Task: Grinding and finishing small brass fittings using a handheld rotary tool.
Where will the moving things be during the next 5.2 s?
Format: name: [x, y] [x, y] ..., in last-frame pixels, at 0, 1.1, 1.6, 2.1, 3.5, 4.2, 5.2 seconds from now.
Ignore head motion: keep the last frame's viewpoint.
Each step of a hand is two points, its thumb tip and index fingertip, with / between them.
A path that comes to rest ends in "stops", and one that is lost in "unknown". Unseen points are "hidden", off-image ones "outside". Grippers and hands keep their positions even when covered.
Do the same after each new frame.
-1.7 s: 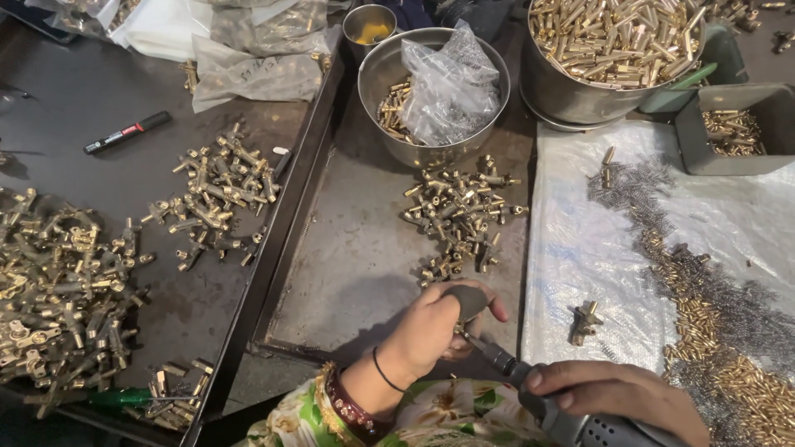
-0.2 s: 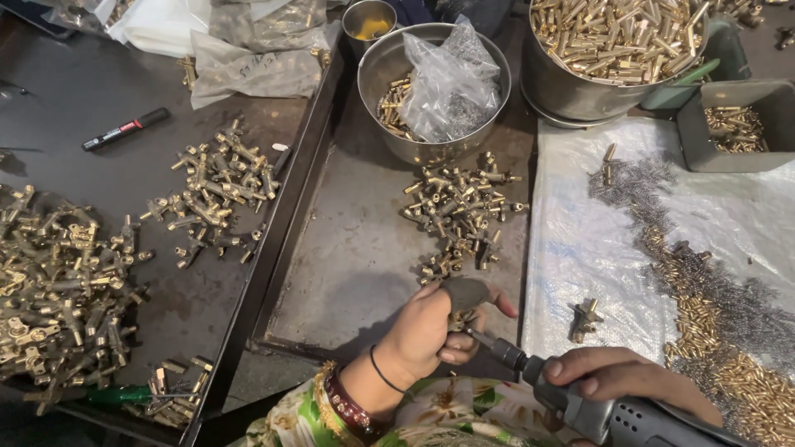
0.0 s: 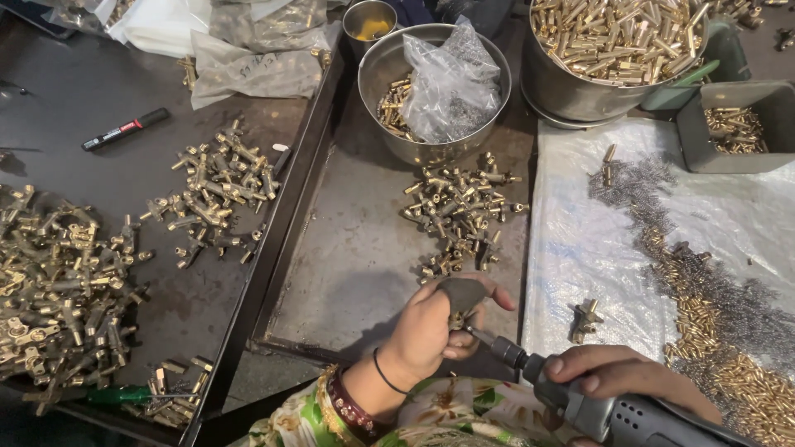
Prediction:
gray handheld rotary tool: [627, 416] [605, 378] [561, 391] [565, 387] [655, 365] [647, 355] [612, 390]
small brass fitting: hidden hidden hidden [410, 259] [466, 305] [473, 306] hidden
left hand: [476, 288]/[502, 308] [207, 215]/[207, 188] [415, 246]/[426, 216] [409, 290]/[428, 241] [455, 270]/[483, 298] [454, 297]/[480, 287] [416, 261]/[429, 241]
right hand: [635, 397]/[587, 382] [534, 380]/[542, 334] [522, 392]/[518, 346] [530, 387]/[522, 340] [590, 376]/[589, 326] [593, 360]/[583, 314] [538, 395]/[550, 348]

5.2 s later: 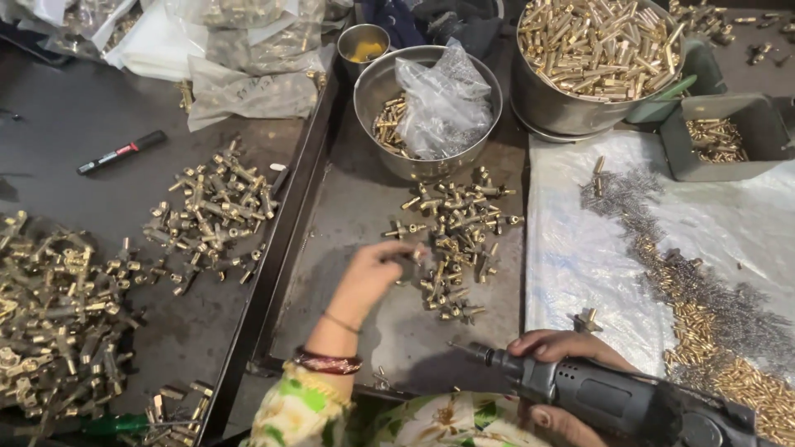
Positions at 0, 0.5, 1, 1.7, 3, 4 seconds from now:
gray handheld rotary tool: [602, 395] [617, 384] [615, 392] [578, 430] [574, 416] [605, 401]
small brass fitting: [419, 262] [453, 324] [448, 307] [457, 322] hidden hidden
small brass fitting: [402, 231] [402, 231] [402, 231] [402, 231] [407, 235] [455, 325]
left hand: [408, 274]/[421, 254] [463, 284]/[472, 308] [445, 267]/[469, 310] [455, 296]/[476, 307] [387, 253]/[388, 233] [462, 287]/[473, 313]
right hand: [532, 403]/[541, 356] [549, 393]/[559, 342] [545, 395]/[560, 347] [561, 418]/[539, 405] [544, 422]/[537, 391] [542, 395]/[552, 355]

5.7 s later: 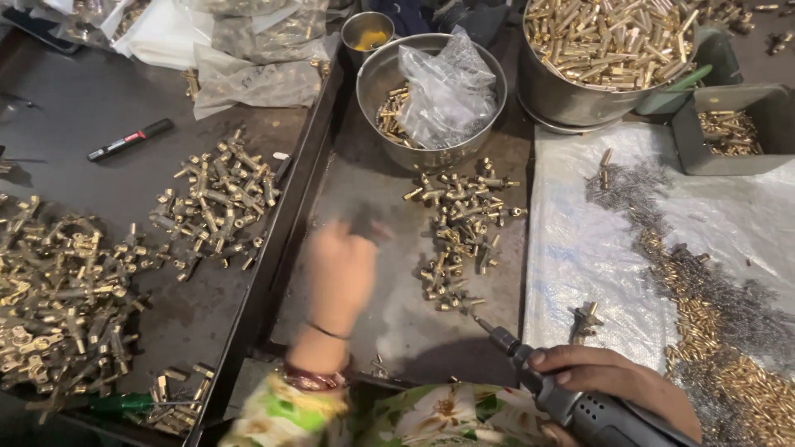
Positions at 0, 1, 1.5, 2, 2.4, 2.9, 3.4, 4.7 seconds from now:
gray handheld rotary tool: [602, 416] [595, 424] [595, 416] [601, 414] [622, 400] [635, 412] [596, 426] [648, 413]
small brass fitting: hidden [450, 286] [431, 284] [456, 316] [470, 322] [464, 309] [473, 321] [462, 319]
left hand: [365, 251]/[364, 249] [435, 304]/[449, 263] [417, 297]/[428, 276] [462, 279]/[468, 280] [477, 288]/[489, 311] [459, 267]/[485, 307] [475, 294]/[495, 312] [470, 280]/[495, 309]
right hand: [542, 407]/[561, 376] [537, 419]/[554, 387] [535, 415]/[552, 378] [535, 414]/[553, 374] [556, 398]/[568, 357] [568, 412]/[579, 368] [591, 414]/[569, 401] [576, 413]/[591, 372]

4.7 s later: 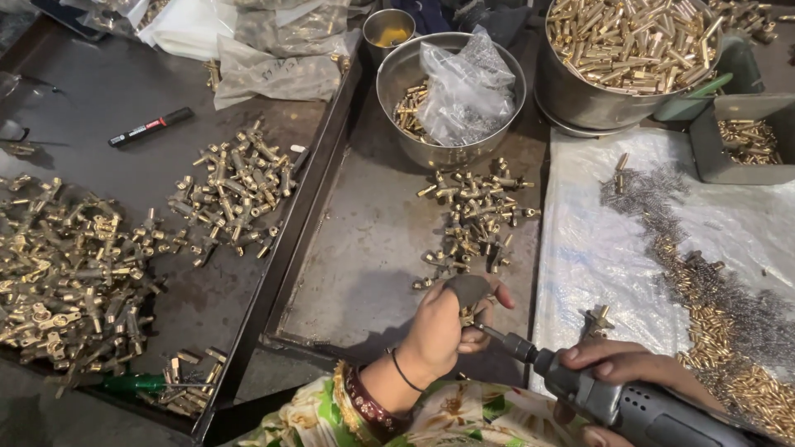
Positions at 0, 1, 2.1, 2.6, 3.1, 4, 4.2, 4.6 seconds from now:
gray handheld rotary tool: [652, 411] [667, 400] [641, 416] [613, 422] [618, 401] [660, 416] [680, 405] [689, 391]
small brass fitting: [437, 260] [437, 260] [437, 260] [429, 264] [420, 268] [486, 320] [483, 318] [494, 324]
left hand: [478, 277]/[502, 305] [468, 297]/[494, 291] [361, 247]/[364, 241] [452, 281]/[455, 246] [425, 234]/[434, 241] [495, 280]/[508, 314] [478, 269]/[510, 314] [490, 273]/[522, 295]
right hand: [580, 410]/[597, 369] [594, 406]/[605, 349] [571, 411]/[591, 366] [548, 420]/[567, 375] [549, 394]/[567, 351] [585, 417]/[605, 365] [609, 411]/[620, 356] [639, 392]/[634, 341]

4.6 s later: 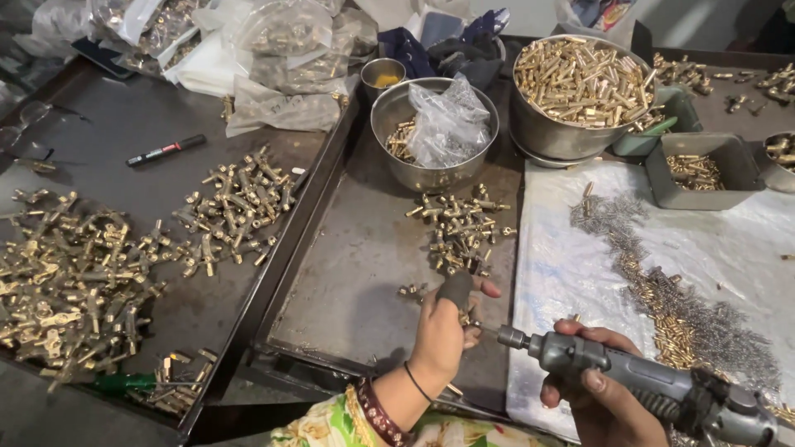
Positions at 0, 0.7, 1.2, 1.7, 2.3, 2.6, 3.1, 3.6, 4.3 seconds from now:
gray handheld rotary tool: [634, 374] [659, 380] [661, 390] [600, 348] [586, 358] [597, 326] [618, 254] [612, 287] [613, 295]
small brass fitting: [467, 318] [503, 317] [519, 336] hidden hidden hidden hidden hidden hidden
small brass fitting: [412, 292] [412, 292] [412, 292] [412, 292] [422, 296] [426, 299] [496, 219] [481, 248] [481, 248]
left hand: [463, 276]/[492, 295] [490, 301]/[518, 291] [516, 315]/[537, 325] [315, 237]/[331, 222] [419, 320]/[437, 290] [414, 310]/[429, 285] [482, 207]/[482, 217] [480, 226]/[494, 244] [470, 217]/[495, 240]
right hand: [592, 377]/[589, 336] [613, 379]/[614, 341] [607, 383]/[622, 352] [548, 368]/[553, 334] [540, 379]/[535, 339] [543, 345]/[535, 304] [574, 247]/[583, 218] [567, 292]/[568, 252] [566, 300]/[568, 261]

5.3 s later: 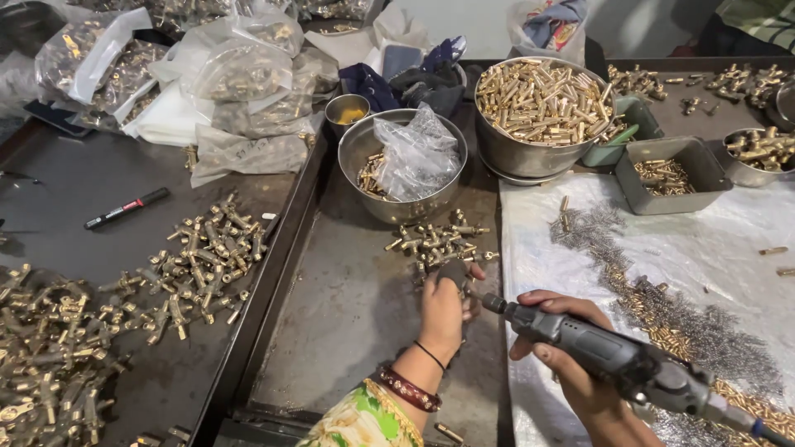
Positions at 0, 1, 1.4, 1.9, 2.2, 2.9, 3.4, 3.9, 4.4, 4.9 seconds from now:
gray handheld rotary tool: [599, 348] [581, 359] [567, 379] [547, 393] [545, 393] [588, 365] [575, 349] [576, 353] [576, 346] [613, 389]
small brass fitting: hidden hidden hidden hidden hidden hidden hidden hidden [390, 285] [452, 334]
left hand: [456, 271]/[474, 276] [445, 262]/[471, 271] [452, 273]/[472, 279] [462, 280]/[483, 287] [461, 276]/[484, 286] [462, 273]/[481, 286] [333, 260]/[346, 229] [406, 280]/[407, 259] [387, 300]/[391, 275] [451, 305]/[454, 324]
right hand: [536, 352]/[545, 310] [523, 359]/[534, 318] [514, 373]/[524, 335] [523, 395]/[502, 354] [528, 391]/[502, 355] [525, 360]/[537, 322] [526, 354]/[536, 317] [527, 357]/[535, 319] [528, 351]/[535, 315] [546, 386]/[561, 337]

